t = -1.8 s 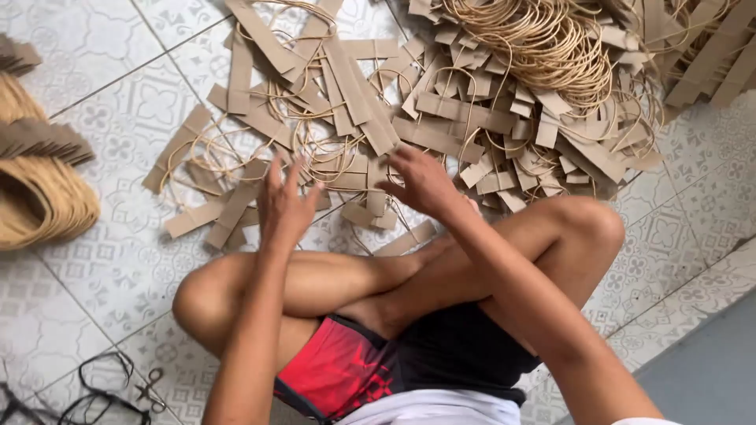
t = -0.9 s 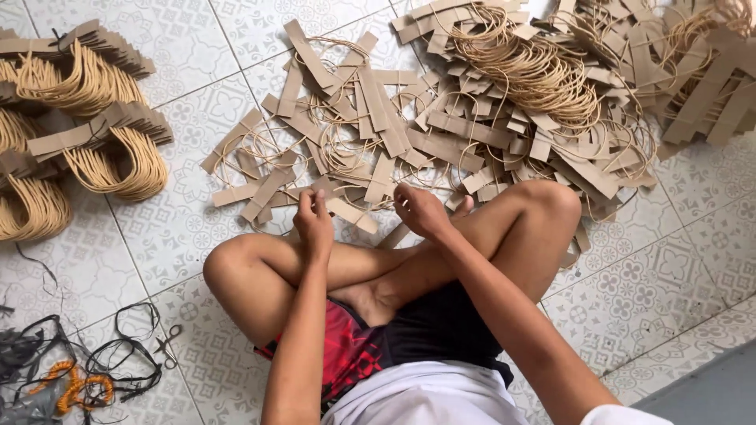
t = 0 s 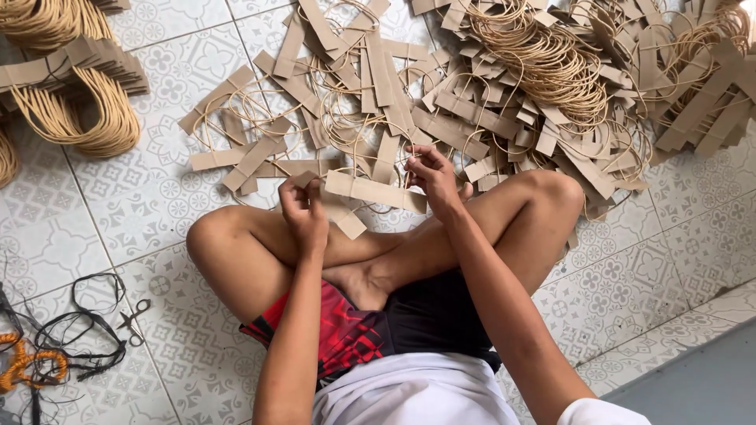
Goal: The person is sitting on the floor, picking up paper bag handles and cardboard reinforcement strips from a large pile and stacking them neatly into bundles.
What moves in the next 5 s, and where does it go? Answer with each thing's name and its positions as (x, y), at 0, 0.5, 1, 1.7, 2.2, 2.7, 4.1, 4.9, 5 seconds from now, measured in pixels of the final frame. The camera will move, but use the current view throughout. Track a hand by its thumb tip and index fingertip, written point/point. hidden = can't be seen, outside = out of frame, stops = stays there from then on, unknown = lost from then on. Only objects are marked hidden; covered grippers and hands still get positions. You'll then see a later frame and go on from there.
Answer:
stack of paper bag handles: (335, 211) (348, 194) (360, 186) (366, 193) (354, 182) (357, 183) (353, 182) (348, 205) (351, 203)
left hand: (316, 181)/(303, 179) (322, 174)/(314, 182) (348, 185)/(335, 155) (361, 202)/(350, 169) (336, 178)/(327, 164) (335, 180)/(331, 169) (340, 175)/(347, 172) (345, 181)/(358, 184) (348, 181)/(362, 184)
right hand: (411, 158)/(410, 148) (405, 159)/(405, 149) (392, 164)/(404, 138) (378, 178)/(399, 177) (381, 178)/(391, 162) (383, 171)/(391, 171) (383, 176)/(386, 172) (392, 162)/(387, 143) (394, 151)/(387, 140)

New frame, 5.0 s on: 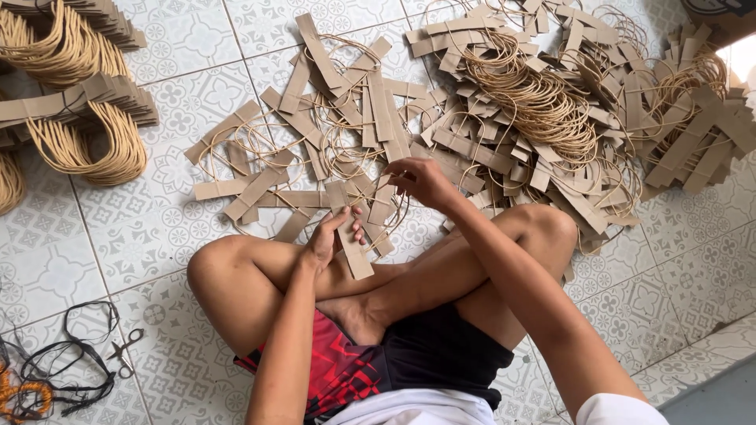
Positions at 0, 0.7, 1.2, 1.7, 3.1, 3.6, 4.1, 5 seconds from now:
stack of paper bag handles: (348, 229) (343, 222) (335, 216) (335, 214) (317, 214) (324, 213) (333, 217) (334, 230)
paper handle with cardboard strip: (383, 201) (383, 201) (383, 201) (383, 201) (370, 197) (362, 206) (343, 219) hidden
left hand: (346, 207)/(359, 210) (336, 201)/(351, 199) (324, 195)/(341, 190) (323, 194)/(338, 189) (298, 197)/(310, 192) (296, 196)/(316, 189) (295, 198)/(330, 191) (339, 201)/(351, 213)
right hand: (391, 179)/(384, 169) (388, 186)/(378, 177) (384, 188)/(383, 188) (383, 174)/(381, 175) (430, 202)/(426, 203) (388, 189)/(390, 184) (370, 216)/(375, 215) (372, 201)/(369, 181)

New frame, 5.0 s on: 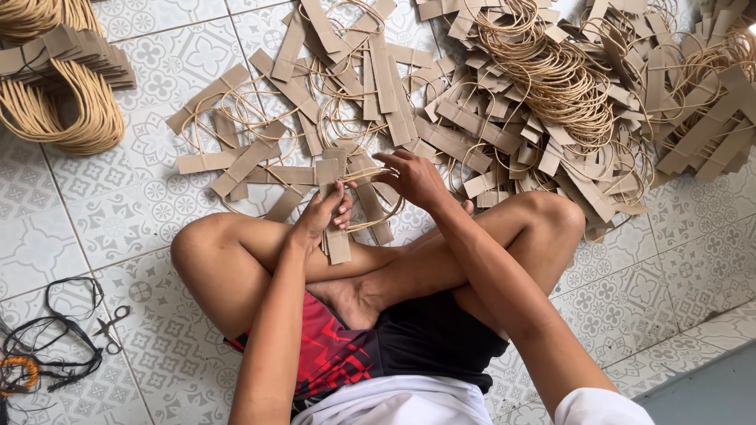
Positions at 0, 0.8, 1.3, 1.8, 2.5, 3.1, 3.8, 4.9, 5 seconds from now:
stack of paper bag handles: (334, 208) (331, 203) (341, 215) (343, 220) (332, 200) (326, 199) (303, 193) (335, 199) (332, 199)
left hand: (340, 177)/(353, 190) (299, 166)/(339, 186) (326, 172)/(357, 202) (333, 172)/(361, 206) (306, 169)/(345, 192) (297, 174)/(336, 189) (266, 178)/(310, 177) (355, 192)/(345, 187) (359, 198)/(345, 187)
right hand: (377, 178)/(374, 156) (385, 169)/(378, 169) (362, 191)/(366, 135) (359, 195)/(352, 162) (370, 181)/(370, 165) (385, 168)/(384, 179) (375, 217)/(377, 205) (366, 213)/(371, 209) (362, 216)/(367, 209)

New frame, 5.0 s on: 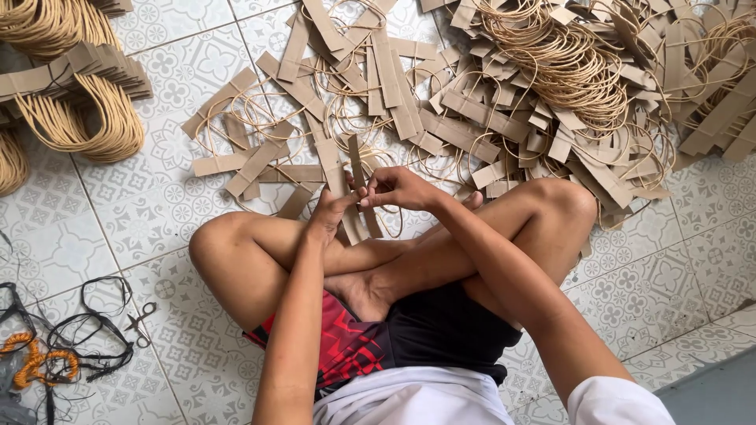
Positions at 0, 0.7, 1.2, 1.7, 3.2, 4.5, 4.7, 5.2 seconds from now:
stack of paper bag handles: (339, 192) (346, 198) (356, 210) (360, 203) (332, 193) (308, 190) (309, 191) (327, 190)
paper handle with cardboard strip: (363, 187) (347, 194) hidden hidden hidden hidden hidden hidden
paper handle with cardboard strip: hidden (368, 149) (368, 149) (368, 149) (368, 149) (385, 160) (390, 148) (363, 189)
left hand: (365, 190)/(351, 180) (357, 181)/(359, 182) (370, 196)/(373, 202) (351, 174)/(370, 205) (304, 168)/(341, 182) (270, 174)/(310, 175) (273, 173)/(307, 176) (336, 172)/(331, 175)
right hand: (367, 207)/(371, 201) (370, 173)/(371, 168) (363, 186)/(365, 134) (367, 173)/(363, 149) (382, 157)/(376, 154) (393, 155)/(395, 150) (407, 142)/(410, 134) (377, 192)/(372, 175)

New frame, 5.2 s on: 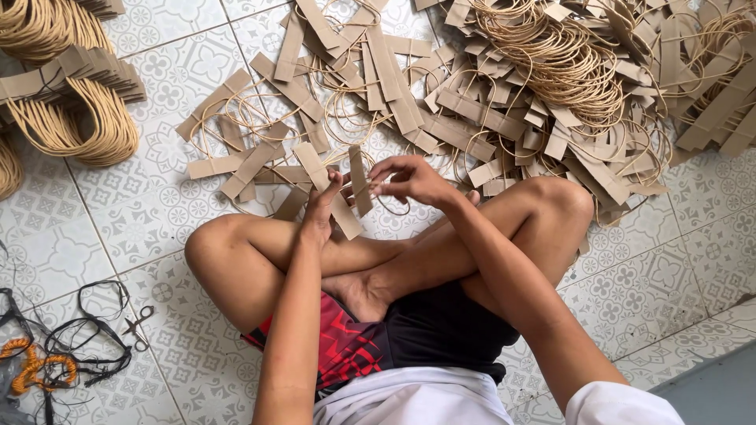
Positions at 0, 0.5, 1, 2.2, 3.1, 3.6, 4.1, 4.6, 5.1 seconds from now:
stack of paper bag handles: (327, 191) (333, 193) (336, 197) (336, 194) (363, 221) (356, 215) (357, 224) (359, 227) (361, 240)
paper handle with cardboard strip: (359, 179) (360, 199) (374, 220) (322, 217) hidden hidden hidden hidden hidden
left hand: (336, 174)/(331, 177) (362, 198)/(346, 183) (353, 192)/(349, 179) (351, 176)/(355, 173) (371, 194)/(384, 199) (365, 186)/(374, 194) (366, 194)/(372, 201) (369, 197)/(374, 203) (370, 210)/(376, 214)
right hand: (377, 193)/(371, 176) (370, 202)/(367, 196) (394, 198)/(384, 196) (404, 179)/(397, 163) (393, 206)/(395, 180) (400, 193)/(396, 183) (396, 210)/(402, 198) (395, 211)/(398, 201) (389, 214)/(390, 205)

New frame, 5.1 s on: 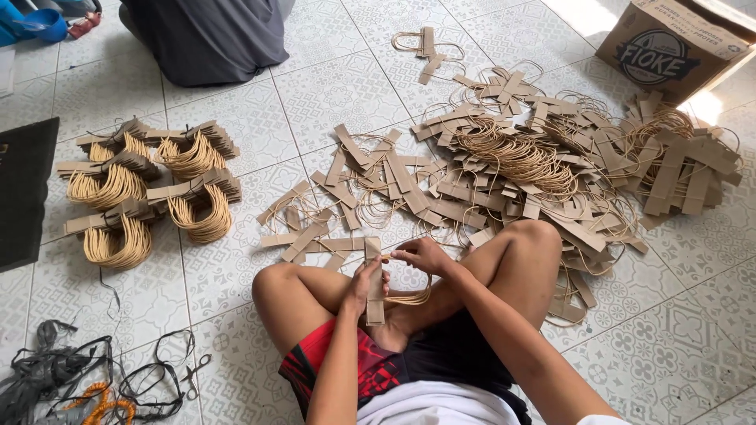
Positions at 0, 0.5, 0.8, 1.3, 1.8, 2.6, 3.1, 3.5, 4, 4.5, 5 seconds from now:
stack of paper bag handles: (374, 281) (374, 265) (366, 257) (352, 252) (353, 250) (347, 247) (343, 246) (344, 244) (350, 245) (353, 248) (354, 248)
paper handle with cardboard strip: hidden hidden hidden hidden hidden hidden (393, 201) (373, 181) (348, 240) hidden hidden
left hand: (379, 254)/(385, 262) (382, 249)/(383, 251) (373, 243)/(374, 246) (348, 232)/(360, 237) (356, 231)/(364, 234) (342, 230)/(351, 228) (333, 229)/(345, 226) (333, 226)/(347, 225) (324, 229)/(353, 227) (349, 228)/(359, 231) (352, 228)/(363, 233)
right hand: (393, 256)/(394, 255) (369, 233)/(366, 223) (365, 226)/(367, 216) (390, 228)/(388, 228) (388, 226)/(391, 226) (406, 238)/(402, 226) (401, 215)/(397, 212) (414, 164)/(403, 161) (378, 195)/(371, 191) (386, 225)/(381, 208) (388, 223)/(386, 225)

